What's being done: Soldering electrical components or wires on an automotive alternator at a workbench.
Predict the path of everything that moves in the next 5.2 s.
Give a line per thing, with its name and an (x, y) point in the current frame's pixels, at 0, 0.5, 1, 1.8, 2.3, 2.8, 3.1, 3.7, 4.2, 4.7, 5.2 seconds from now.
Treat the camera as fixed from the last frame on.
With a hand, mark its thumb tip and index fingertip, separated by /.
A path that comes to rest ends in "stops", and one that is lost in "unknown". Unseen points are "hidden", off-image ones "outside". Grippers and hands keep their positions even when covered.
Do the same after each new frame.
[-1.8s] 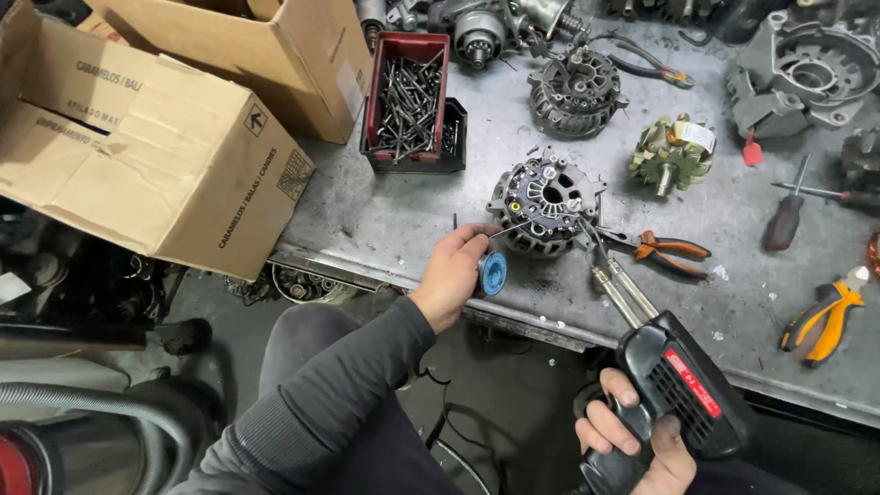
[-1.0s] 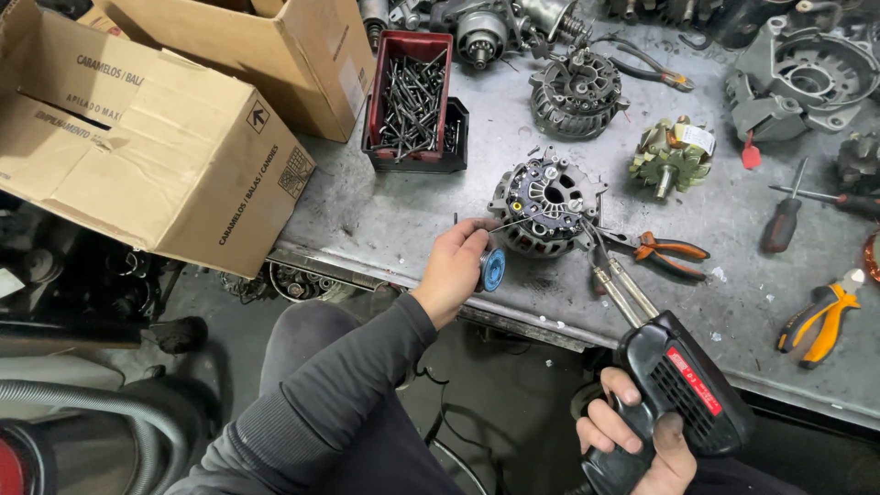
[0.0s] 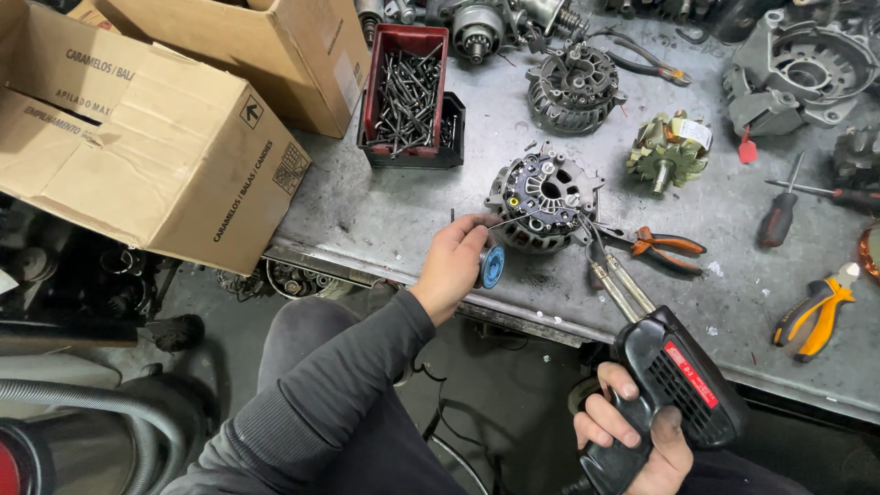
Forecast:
blue spool of solder wire: (491, 267) (491, 267) (489, 250) (494, 252) (497, 252) stops
right hand: (679, 420)/(637, 348) (678, 419)/(638, 348) (657, 404)/(632, 352) (654, 408)/(629, 356) (648, 405)/(626, 358) (651, 406)/(626, 356) (651, 406)/(626, 356) (652, 405)/(627, 358) (651, 404)/(626, 358) (653, 403)/(627, 357) (664, 407)/(635, 356)

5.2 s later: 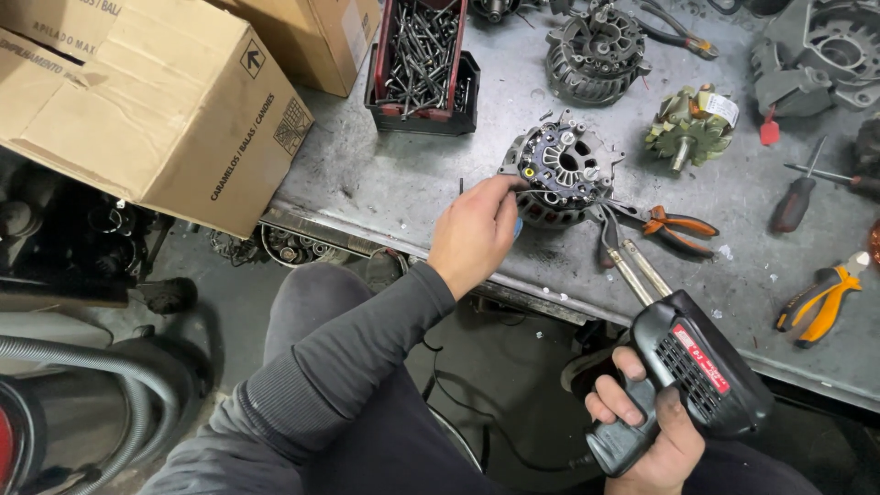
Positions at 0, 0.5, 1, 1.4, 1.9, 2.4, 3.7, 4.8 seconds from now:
right hand: (679, 396)/(650, 343) (669, 393)/(643, 344) (672, 393)/(645, 345) (671, 394)/(644, 344) (668, 393)/(643, 345) (659, 392)/(637, 344) (660, 395)/(640, 346) (651, 391)/(633, 341)

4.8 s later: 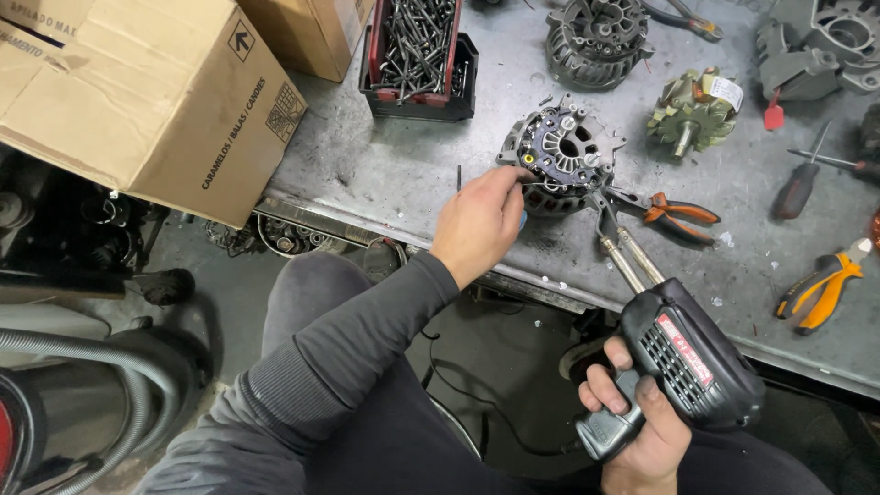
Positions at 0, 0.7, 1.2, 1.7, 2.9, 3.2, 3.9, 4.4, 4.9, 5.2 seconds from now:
black soldering gun: (675, 349) (676, 349) (682, 351) (679, 349) (676, 347) (679, 348) (693, 354) (684, 350) stops
right hand: (651, 385)/(633, 334) (653, 384)/(634, 335) (661, 385)/(644, 340) (654, 384)/(637, 336) (654, 382)/(637, 335) (659, 383)/(639, 337) (678, 397)/(644, 350) (655, 383)/(640, 339) (650, 382)/(635, 334) (648, 380)/(635, 334)

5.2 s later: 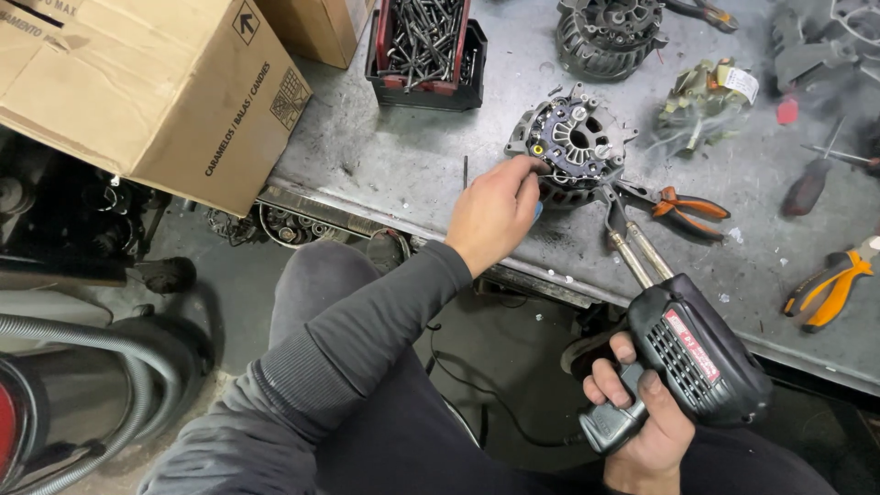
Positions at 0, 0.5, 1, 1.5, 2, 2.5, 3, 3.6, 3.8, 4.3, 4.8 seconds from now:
black soldering gun: (685, 345) (684, 345) (686, 346) (688, 347) (685, 348) (687, 346) (689, 346) (698, 352) (708, 357) (722, 360) (722, 363)
blue spool of solder wire: (538, 210) (541, 209) (542, 206) (543, 207) (546, 209) (547, 209) (548, 209) (538, 202) (527, 202) (502, 202) (496, 218)
left hand: (532, 178)/(541, 167) (535, 179)/(543, 166) (534, 173)/(543, 162) (535, 173)/(544, 162) (541, 178)/(550, 166) (540, 177)/(550, 165) (542, 179)/(549, 167) (532, 164)/(539, 156) (536, 190)/(534, 189) (514, 213)/(508, 172) (515, 189)/(513, 135)
right hand: (653, 377)/(640, 331) (653, 377)/(641, 329) (658, 380)/(642, 332) (660, 381)/(645, 335) (659, 380)/(642, 333) (663, 379)/(643, 333) (666, 380)/(646, 333) (682, 391)/(655, 344) (694, 398)/(655, 345) (694, 406)/(662, 360) (689, 412)/(659, 366)

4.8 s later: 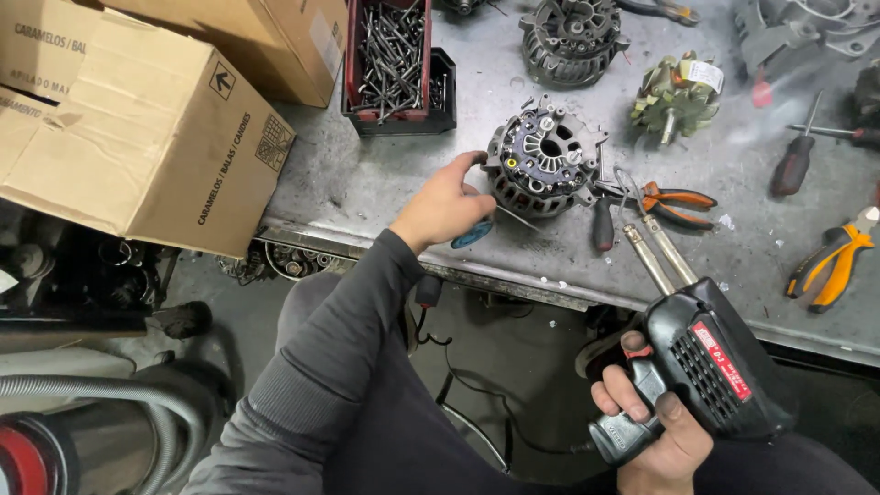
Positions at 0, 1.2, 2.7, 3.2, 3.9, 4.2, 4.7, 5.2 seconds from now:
black soldering gun: (698, 352) (674, 358) (667, 354) stops
blue spool of solder wire: (473, 234) (488, 197) hidden hidden hidden hidden hidden hidden
left hand: (486, 205)/(481, 154) (507, 187)/(502, 182) (513, 195)/(507, 186) stops
right hand: (671, 404)/(641, 361) (638, 406)/(639, 341) (635, 397)/(629, 339) stops

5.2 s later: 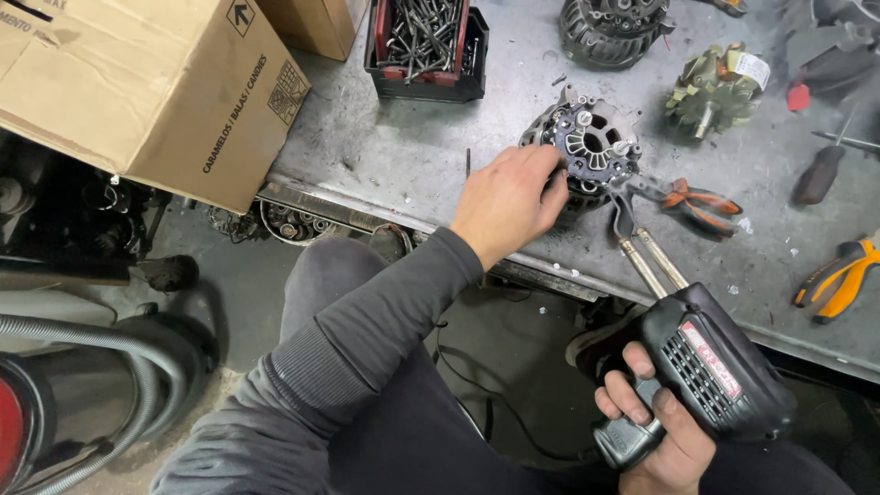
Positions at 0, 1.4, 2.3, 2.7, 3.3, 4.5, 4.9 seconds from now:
left hand: (562, 177)/(552, 169) (577, 186)/(574, 172) (577, 177)/(571, 163) (577, 178)/(570, 165) (583, 180)/(576, 167) stops

